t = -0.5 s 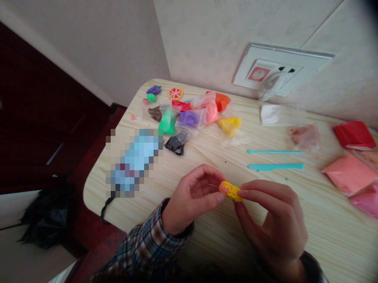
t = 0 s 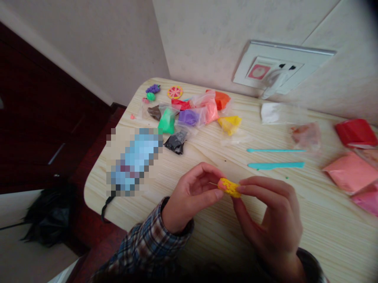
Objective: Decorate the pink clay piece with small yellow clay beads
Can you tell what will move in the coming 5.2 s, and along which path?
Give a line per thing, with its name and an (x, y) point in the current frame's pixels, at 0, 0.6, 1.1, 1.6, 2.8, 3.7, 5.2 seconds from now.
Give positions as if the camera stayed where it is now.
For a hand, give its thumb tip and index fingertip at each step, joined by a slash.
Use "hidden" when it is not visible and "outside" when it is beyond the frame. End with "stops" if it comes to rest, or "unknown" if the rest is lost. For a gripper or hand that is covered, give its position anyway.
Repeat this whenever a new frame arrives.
bag of yellow clay: (230, 125) (230, 125) (230, 125) (230, 125) (230, 125) (252, 109) (256, 143)
thin teal sculpting tool: (275, 151) (275, 151) (275, 151) (275, 151) (275, 151) (294, 151) (356, 172)
left hand: (232, 194)/(223, 182) (233, 194)/(223, 182) (230, 197)/(222, 182) (231, 193)/(222, 181) (220, 143)/(228, 138) (224, 131)/(256, 122) (254, 152)/(254, 146)
right hand: (237, 191)/(233, 192) (235, 193)/(233, 193) (234, 193)/(235, 190) (234, 194)/(232, 191) (248, 184)/(254, 172) (281, 153)/(274, 152) (292, 176)/(289, 179)

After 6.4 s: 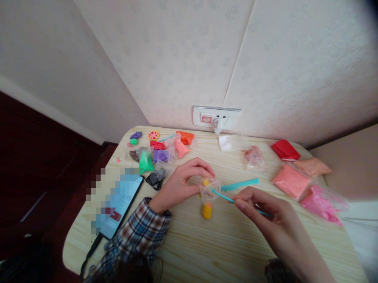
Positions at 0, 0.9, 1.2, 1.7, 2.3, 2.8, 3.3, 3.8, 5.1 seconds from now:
bag of yellow clay: (208, 187) (197, 168) (191, 169) stops
thin teal sculpting tool: (239, 203) (244, 190) (248, 191) (238, 186) (220, 183) stops
small bit of yellow clay: hidden (223, 181) (220, 177) hidden hidden (216, 205) (216, 205) (216, 206) (225, 197)
left hand: (216, 189)/(217, 186) (195, 173)/(211, 160) (223, 187)/(216, 179) (207, 178)/(209, 184) (218, 197)/(209, 202) (222, 207)/(211, 208) (223, 210)/(216, 206) (221, 207)/(212, 208) (214, 197)/(217, 200)
right hand: (234, 197)/(238, 214) (245, 189)/(248, 204) (244, 191)/(242, 197) (235, 185)/(234, 187) (224, 195)/(222, 193) (219, 204)/(217, 206) (218, 203)/(217, 205) (219, 203)/(218, 206) (226, 194)/(224, 197)

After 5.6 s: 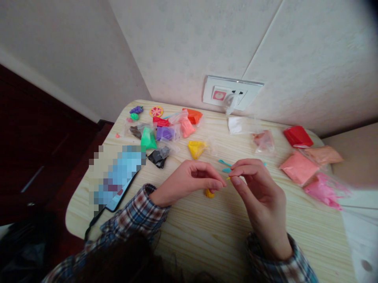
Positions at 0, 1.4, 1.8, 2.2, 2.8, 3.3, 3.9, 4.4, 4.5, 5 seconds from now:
pink clay piece covered in yellow beads: (210, 193) (210, 193) (210, 193) (210, 193) (212, 187) (217, 185) (224, 196) (224, 193) stops
left hand: (227, 188)/(224, 188) (220, 172)/(216, 174) (216, 169)/(213, 171) (217, 174)/(212, 177) (218, 178)/(213, 182) (217, 175)/(214, 180) (220, 178)/(216, 185) (216, 172)/(212, 182) stops
right hand: (232, 177)/(231, 181) (243, 167)/(238, 171) (227, 179)/(229, 182) (222, 185)/(222, 190) (221, 186)/(225, 189) (232, 184)/(230, 191) (231, 197)/(225, 192) (253, 198)/(235, 190) (256, 198)/(237, 192) (254, 199)/(238, 192)

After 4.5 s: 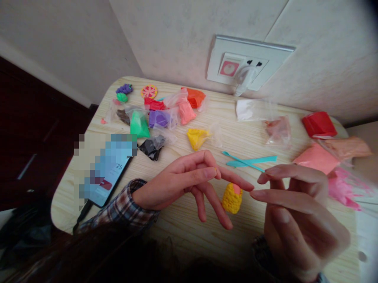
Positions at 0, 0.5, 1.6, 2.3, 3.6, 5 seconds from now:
pink clay piece covered in yellow beads: (232, 198) (232, 199) (227, 205) (226, 206) (226, 205) (227, 209)
left hand: (223, 169)/(215, 182) (223, 171)/(213, 181) (244, 203)/(223, 206) (238, 205)/(231, 212) (237, 200)/(227, 207) (244, 205)/(229, 211)
right hand: (270, 203)/(248, 196) (268, 204)/(249, 197) (232, 199)/(230, 202) (236, 193)/(232, 195) (248, 207)/(229, 191) (245, 200)/(236, 197)

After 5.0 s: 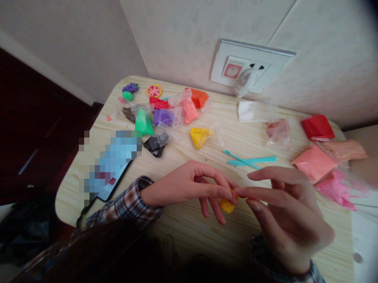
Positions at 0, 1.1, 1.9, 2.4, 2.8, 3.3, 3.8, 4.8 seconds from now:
pink clay piece covered in yellow beads: (228, 204) (232, 200) (231, 196) (231, 198) (235, 182) (223, 185) (231, 185) (228, 181)
left hand: (244, 198)/(230, 206) (234, 184)/(229, 199) (229, 176)/(226, 191) (233, 180)/(230, 194) (233, 180)/(235, 191) (236, 180)/(242, 188) (237, 190)/(248, 183) (238, 194)/(248, 181)
right hand: (245, 196)/(237, 192) (245, 192)/(245, 195) (266, 205)/(243, 193) (232, 203)/(230, 182) (233, 189)/(236, 172) (234, 192)/(235, 180) (247, 181)/(244, 180) (253, 179)/(253, 182)

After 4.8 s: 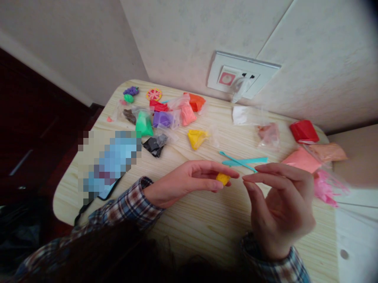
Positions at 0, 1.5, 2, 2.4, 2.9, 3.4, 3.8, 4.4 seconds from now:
pink clay piece covered in yellow beads: (223, 179) (227, 185) (229, 185) (228, 184) (223, 181) (209, 179) stops
bag of yellow clay: (198, 138) (198, 138) (198, 138) (198, 138) (198, 138) (198, 138) (198, 138) (202, 151)
thin teal sculpting tool: (238, 162) (238, 162) (238, 162) (238, 162) (238, 162) (238, 162) (230, 164) (233, 167)
left hand: (230, 190)/(240, 178) (229, 191)/(235, 174) (229, 185)/(235, 177) (230, 185)/(233, 180) (228, 184)/(229, 178) (211, 177)/(218, 175) (203, 148)/(206, 128) (203, 153)/(211, 143)
right hand: (244, 177)/(244, 180) (237, 184)/(232, 177) (250, 190)/(241, 178) (254, 189)/(243, 176) (253, 186)/(237, 180) (244, 168)/(239, 159) (234, 164)/(230, 164) (233, 166)/(230, 166)

